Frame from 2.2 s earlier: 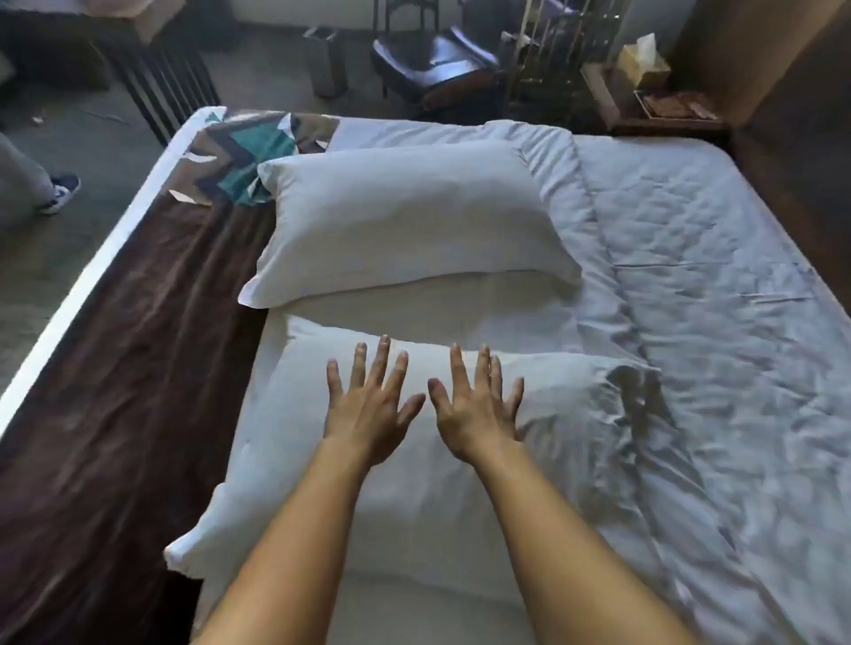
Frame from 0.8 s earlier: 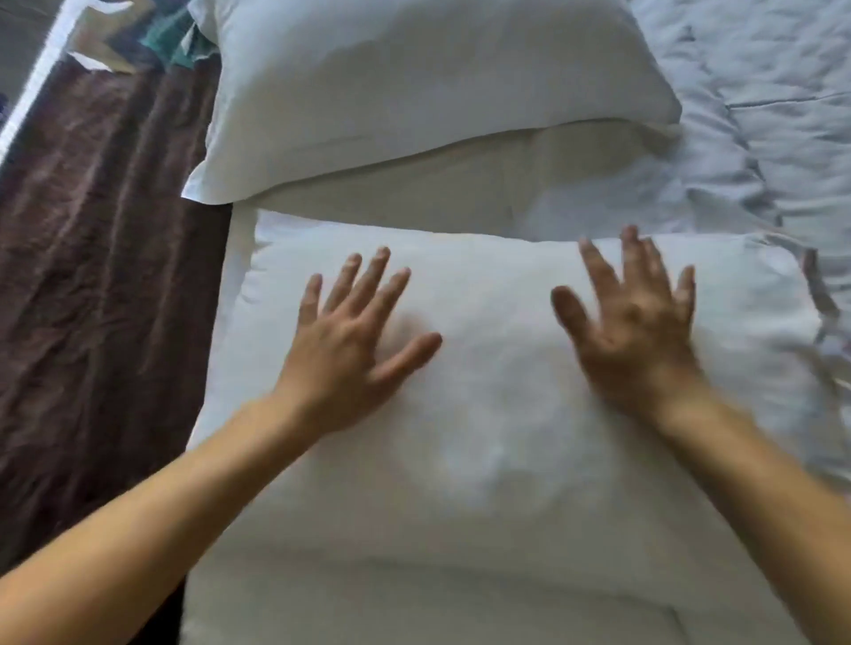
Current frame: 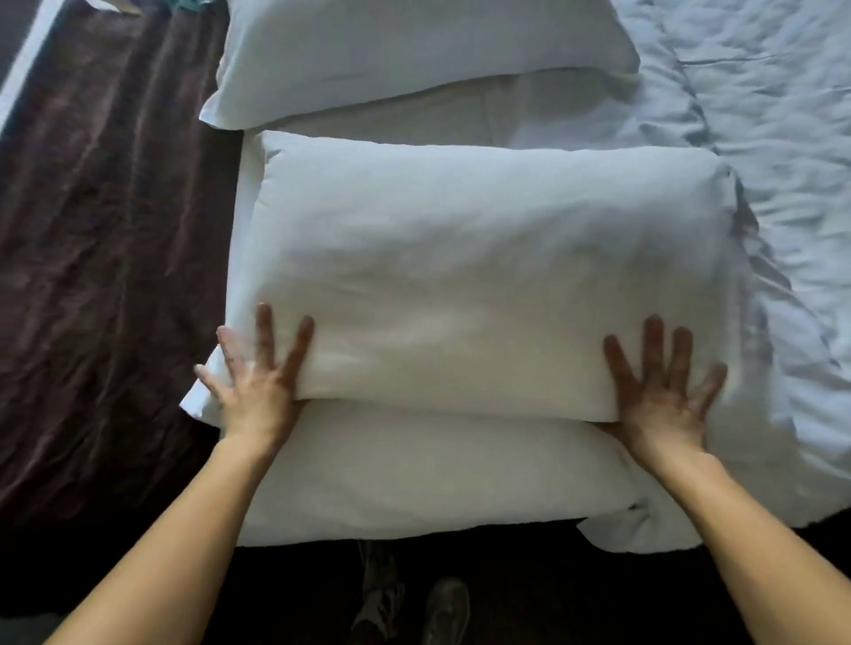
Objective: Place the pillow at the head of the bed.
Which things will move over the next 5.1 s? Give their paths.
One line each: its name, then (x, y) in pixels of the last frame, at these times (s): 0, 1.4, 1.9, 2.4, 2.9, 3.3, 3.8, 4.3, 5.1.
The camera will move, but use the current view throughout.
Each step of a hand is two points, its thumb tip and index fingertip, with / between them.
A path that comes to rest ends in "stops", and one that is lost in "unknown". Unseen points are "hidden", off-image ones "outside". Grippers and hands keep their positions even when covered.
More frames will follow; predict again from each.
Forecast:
white pillow: (479, 279) (467, 253) (499, 299) outside hidden hidden hidden (369, 525) (846, 569)
left hand: (301, 394)/(300, 317) (372, 156)/(352, 168) (350, 186)/(329, 181) (84, 410)/(36, 332) outside outside outside (198, 286)/(234, 224) (524, 432)/(501, 323)
right hand: (586, 428)/(612, 337) (549, 168)/(570, 166) (597, 211)/(621, 194) outside outside (40, 439)/(123, 298) outside/(115, 280) (583, 393)/(617, 314) (774, 378)/(738, 277)

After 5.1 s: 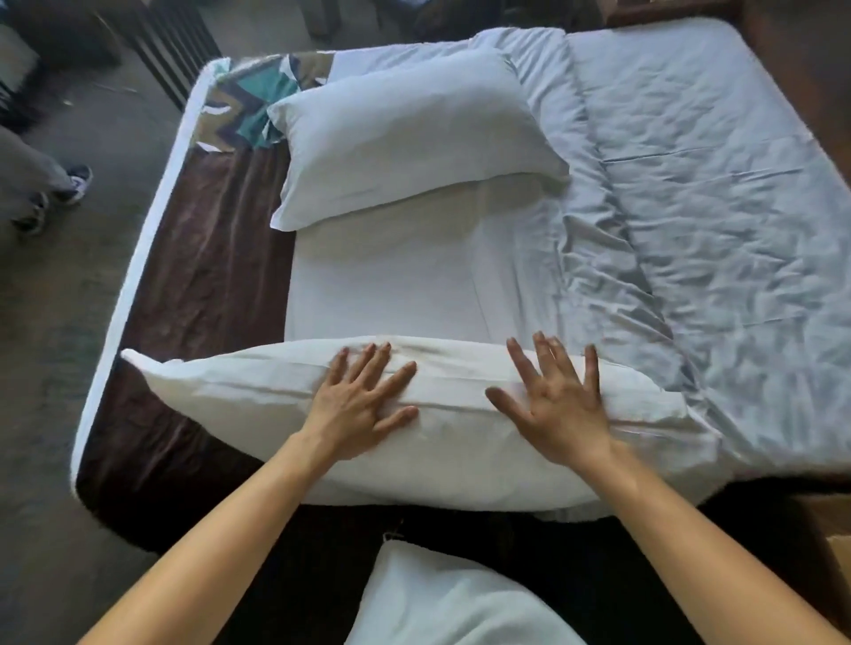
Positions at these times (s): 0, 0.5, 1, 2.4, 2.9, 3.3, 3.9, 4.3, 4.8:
white pillow: (445, 426) (435, 414) (440, 397) outside outside outside outside outside outside
left hand: (410, 406)/(410, 359) (295, 380)/(291, 337) (311, 319)/(315, 302) outside outside outside outside outside outside
right hand: (497, 382)/(518, 338) (537, 413)/(569, 372) (572, 363)/(588, 346) outside outside outside outside outside outside

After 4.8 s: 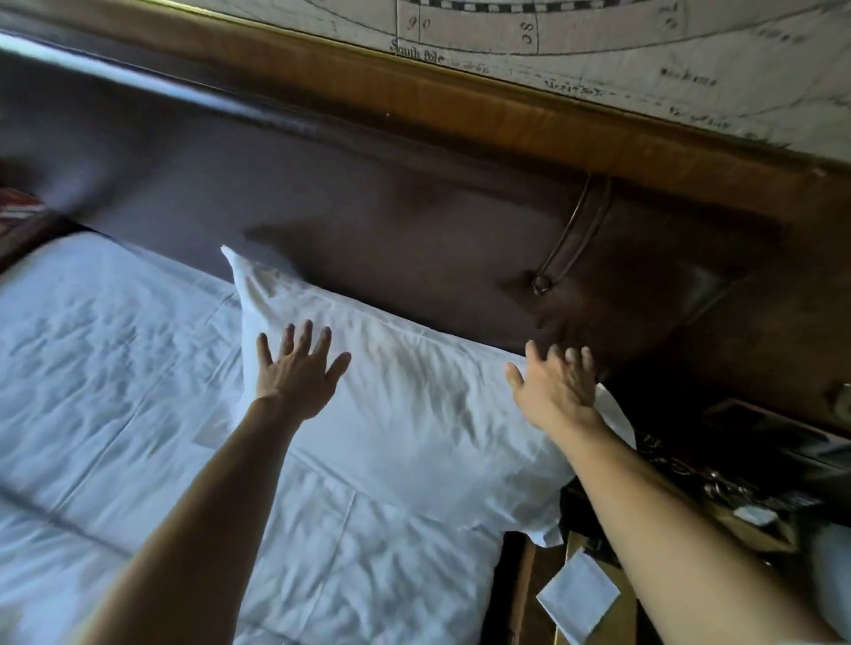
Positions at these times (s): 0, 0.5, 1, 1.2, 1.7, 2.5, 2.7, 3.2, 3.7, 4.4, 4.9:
left hand: (344, 353)/(323, 326) (371, 480)/(318, 440) outside outside unknown
right hand: (510, 365)/(533, 347) (485, 428)/(483, 366) (551, 637)/(511, 538) outside unknown

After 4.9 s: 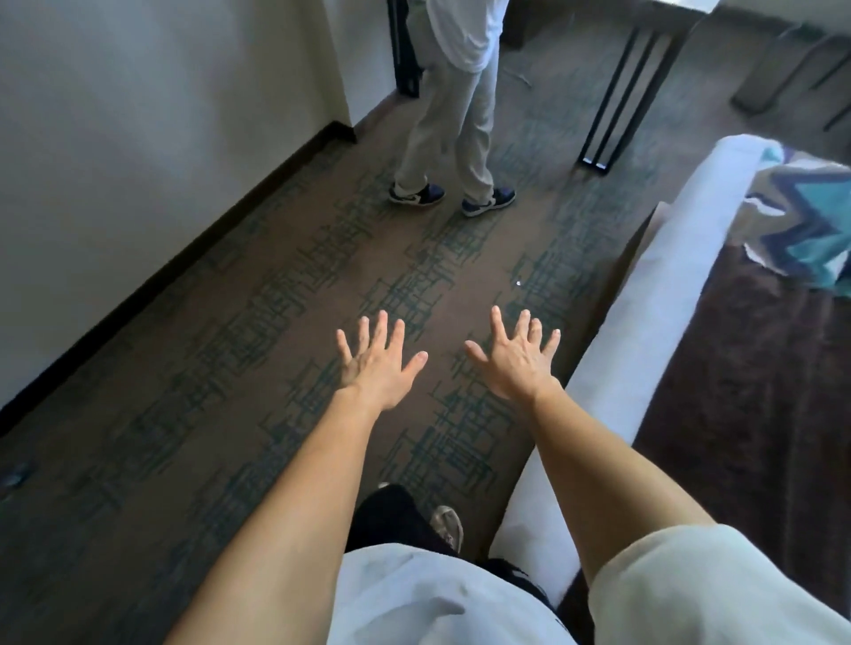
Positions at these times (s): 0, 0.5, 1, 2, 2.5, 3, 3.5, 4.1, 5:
left hand: (422, 349)/(396, 317) (485, 235)/(474, 212) (546, 181)/(544, 164) (680, 100)/(673, 89) (722, 49)/(715, 45) (772, 33)/(766, 31) (842, 23)/(841, 23) outside outside
right hand: (470, 338)/(499, 307) (524, 244)/(560, 234) (579, 189)/(614, 188) (709, 105)/(736, 108) (745, 52)/(770, 59) (785, 37)/(810, 49) outside outside outside

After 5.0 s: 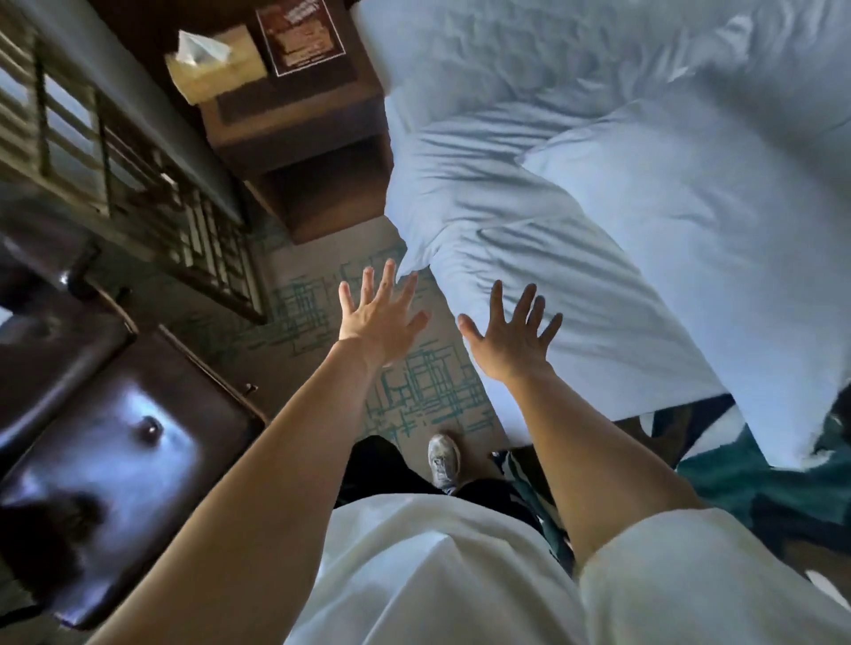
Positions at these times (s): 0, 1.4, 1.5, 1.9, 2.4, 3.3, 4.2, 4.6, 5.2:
white pillow: (725, 246) (725, 246) (725, 246) (725, 246) (706, 243) (671, 224) (690, 265) (708, 258) (677, 227)
left hand: (427, 307)/(411, 269) (745, 175)/(759, 151) (777, 161)/(782, 143) (773, 161)/(762, 154) (756, 152)/(739, 141) (712, 111)/(673, 105) (658, 79)/(647, 85) (641, 60)/(623, 72) (694, 78)/(688, 78)
right hand: (463, 316)/(500, 284) (783, 205)/(827, 219) (813, 188)/(846, 205) (832, 219)/(850, 238) (819, 219)/outside outside outside (657, 93)/(699, 85) outside

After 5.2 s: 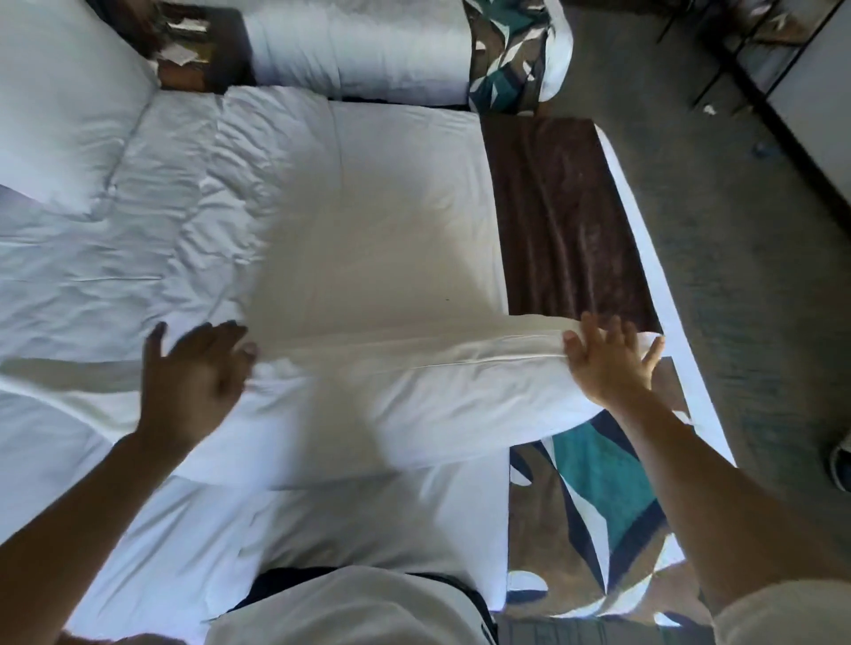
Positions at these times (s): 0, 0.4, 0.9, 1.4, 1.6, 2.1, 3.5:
white pillow: (372, 399) (370, 396) (375, 408) (381, 463) (318, 515) (82, 592) outside
left hand: (244, 348)/(237, 339) (225, 378)/(195, 352) (229, 411)/(210, 375) (99, 548)/(79, 499) outside outside outside
right hand: (572, 329)/(586, 314) (538, 329)/(544, 312) (510, 364)/(527, 359) (563, 396)/(567, 357) (509, 388)/(512, 345) (190, 360)/(205, 322) outside

